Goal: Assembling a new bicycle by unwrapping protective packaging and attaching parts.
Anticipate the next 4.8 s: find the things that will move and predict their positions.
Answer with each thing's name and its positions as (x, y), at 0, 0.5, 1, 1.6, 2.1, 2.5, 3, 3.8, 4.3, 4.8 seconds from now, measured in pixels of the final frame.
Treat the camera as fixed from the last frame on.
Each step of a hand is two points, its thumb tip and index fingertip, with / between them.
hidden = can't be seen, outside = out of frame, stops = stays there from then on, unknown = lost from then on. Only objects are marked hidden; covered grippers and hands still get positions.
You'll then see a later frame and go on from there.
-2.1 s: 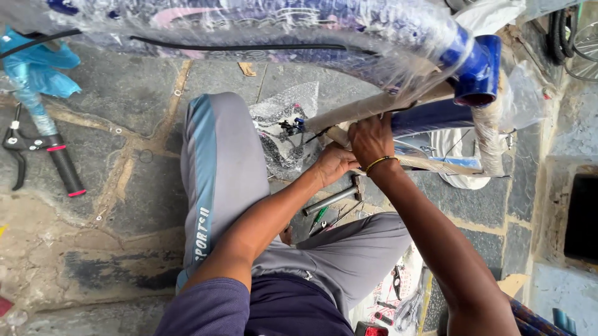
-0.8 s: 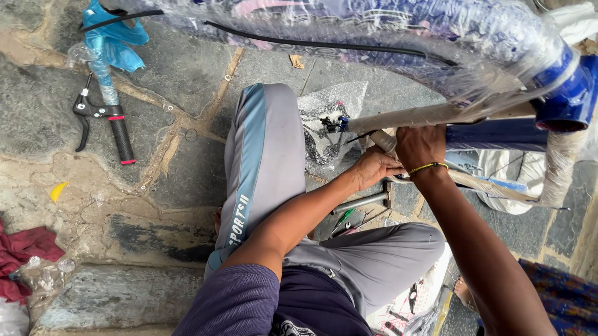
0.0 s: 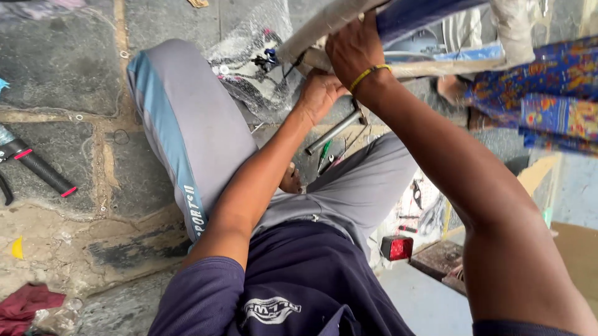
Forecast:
small silver open-end wrench: hidden hidden (347, 181) (347, 172) (382, 184) (409, 160) (366, 79) (335, 76) (362, 85) (346, 78)
left hand: (340, 81)/(349, 77) (334, 77)/(343, 66) (347, 85)/(348, 63) (340, 73)/(340, 63) (341, 77)/(346, 64) (339, 79)/(344, 70) (338, 79)/(341, 71) (329, 84)/(333, 80) (334, 90)/(333, 87) (331, 88)/(335, 90)
right hand: (334, 52)/(335, 36) (336, 71)/(337, 50) (369, 187)/(371, 186) (336, 180)/(342, 177) (367, 185)/(361, 186) (396, 173)/(389, 179) (361, 103)/(347, 106) (328, 76)/(321, 78) (352, 92)/(341, 100) (337, 87)/(326, 93)

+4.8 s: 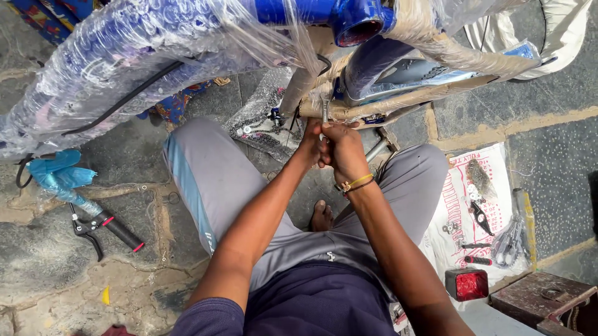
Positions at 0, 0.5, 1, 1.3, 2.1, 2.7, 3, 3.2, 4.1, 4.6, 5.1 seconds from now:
small silver open-end wrench: (325, 114) (338, 114) (316, 108) (339, 110) (318, 106) (326, 109) (349, 114) (349, 111) (342, 112) (334, 110) (308, 93)
left hand: (336, 118)/(342, 119) (336, 122)/(332, 126) (328, 117)/(338, 114) (337, 118)/(339, 115) (325, 112)/(336, 115) (330, 116)/(342, 120) (339, 119)/(340, 120) (338, 120)/(339, 121) (337, 118)/(340, 118) (331, 116)/(335, 117) (327, 116)/(339, 116)
right hand: (326, 122)/(317, 129) (341, 122)/(331, 131) (317, 111)/(308, 116) (343, 120)/(334, 130) (321, 109)/(313, 114) (324, 112)/(318, 117) (349, 120)/(341, 133) (349, 121)/(341, 132) (345, 121)/(337, 131) (333, 119)/(326, 129) (306, 105)/(296, 108)

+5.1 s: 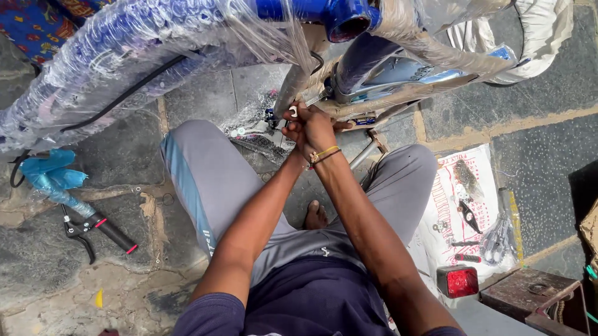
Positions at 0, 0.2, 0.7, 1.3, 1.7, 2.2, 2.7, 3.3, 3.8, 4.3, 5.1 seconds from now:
small silver open-end wrench: (310, 102) (332, 120) (316, 108) (330, 116) (335, 117) (339, 133) (487, 46) hidden hidden outside (347, 109)
blue bicycle frame in protective wrapping: (311, 45) (311, 45) (311, 45) (311, 45) (311, 45) (311, 45) (319, 49) (367, 25) (364, 16) (330, 25) (336, 23)
left hand: (325, 125)/(337, 125) (330, 122)/(337, 122) (327, 127)/(334, 126) (322, 126)/(330, 133) (327, 126)/(334, 131) (314, 144)/(310, 133) (117, 221)/(95, 235) (113, 186)/(96, 205) (124, 178)/(114, 197) (146, 143)/(122, 146) (351, 117)/(355, 111)
right hand: (307, 113)/(298, 116) (332, 124)/(325, 133) (315, 113)/(308, 115) (328, 124)/(320, 130) (332, 122)/(324, 130) (336, 149)/(329, 160) (523, 36)/(495, 41) (515, 69)/(505, 72) (522, 45)/(508, 51) (541, 30)/(515, 43) (349, 120)/(342, 128)

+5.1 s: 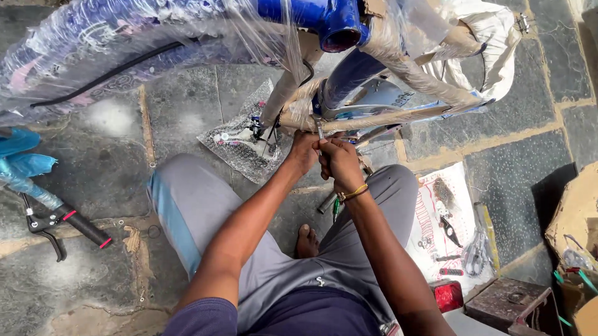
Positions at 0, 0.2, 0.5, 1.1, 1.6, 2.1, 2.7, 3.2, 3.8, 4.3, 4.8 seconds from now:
small silver open-end wrench: (320, 132) (321, 130) (324, 130) (321, 129) (323, 130) (320, 129) (315, 126) (311, 131) (317, 129) (299, 130) (323, 130)
left hand: (325, 138)/(328, 132) (319, 133)/(318, 127) (319, 138)/(318, 136) (317, 137)/(319, 133) (320, 137)/(321, 133) (311, 135)/(317, 144) (315, 136)/(317, 134) (315, 139)/(314, 132) (317, 143)/(316, 149) (315, 140)/(319, 146) (320, 138)/(320, 136)
right hand: (323, 142)/(316, 150) (323, 137)/(316, 146) (320, 133)/(315, 141) (323, 136)/(317, 144) (327, 138)/(323, 147) (319, 139)/(314, 147) (316, 141)/(310, 147) (318, 141)/(310, 150) (318, 141)/(311, 149) (300, 131)/(291, 133) (330, 140)/(325, 149)

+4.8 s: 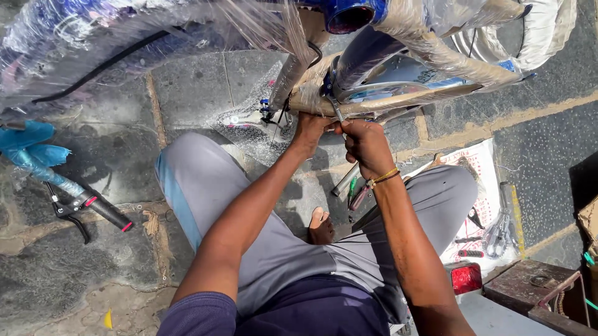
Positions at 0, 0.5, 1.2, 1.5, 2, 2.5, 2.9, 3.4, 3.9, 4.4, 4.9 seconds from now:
small silver open-end wrench: (337, 112) (321, 106) (319, 105) (316, 98) (319, 101) (306, 110) (319, 104) (322, 107) (329, 111) (285, 101) (321, 99)
left hand: (334, 118)/(335, 116) (318, 113)/(321, 123) (320, 115)/(322, 114) (318, 114)/(322, 119) (318, 113)/(323, 110) (309, 116)/(319, 120) (320, 116)/(324, 122) (323, 116)/(323, 123) (325, 121)/(324, 126) (311, 110)/(324, 106) (323, 111)/(324, 114)
right hand: (345, 123)/(339, 133) (323, 118)/(316, 126) (326, 121)/(320, 130) (315, 115)/(307, 121) (323, 115)/(319, 124) (306, 116)/(299, 120) (317, 112)/(307, 118) (330, 118)/(322, 128) (333, 122)/(325, 133) (293, 102)/(286, 106) (327, 109)/(319, 120)

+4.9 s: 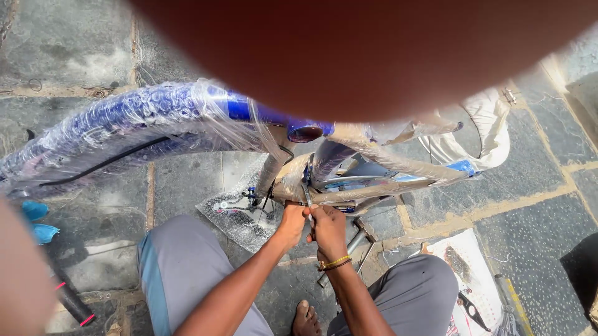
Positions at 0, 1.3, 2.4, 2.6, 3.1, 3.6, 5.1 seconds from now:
small silver open-end wrench: (307, 199) (290, 189) (317, 193) (317, 189) (298, 188) (317, 192) (312, 189)
left hand: (310, 207)/(312, 210) (301, 203)/(317, 203) (319, 204)/(319, 200) (320, 204)/(320, 200) (316, 199)/(321, 203) (320, 199)/(321, 198) (312, 202)/(316, 199)
right hand: (312, 208)/(305, 216) (284, 193)/(276, 195) (320, 202)/(314, 212) (322, 198)/(316, 210) (291, 193)/(282, 198) (321, 200)/(314, 210) (310, 195)/(302, 208)

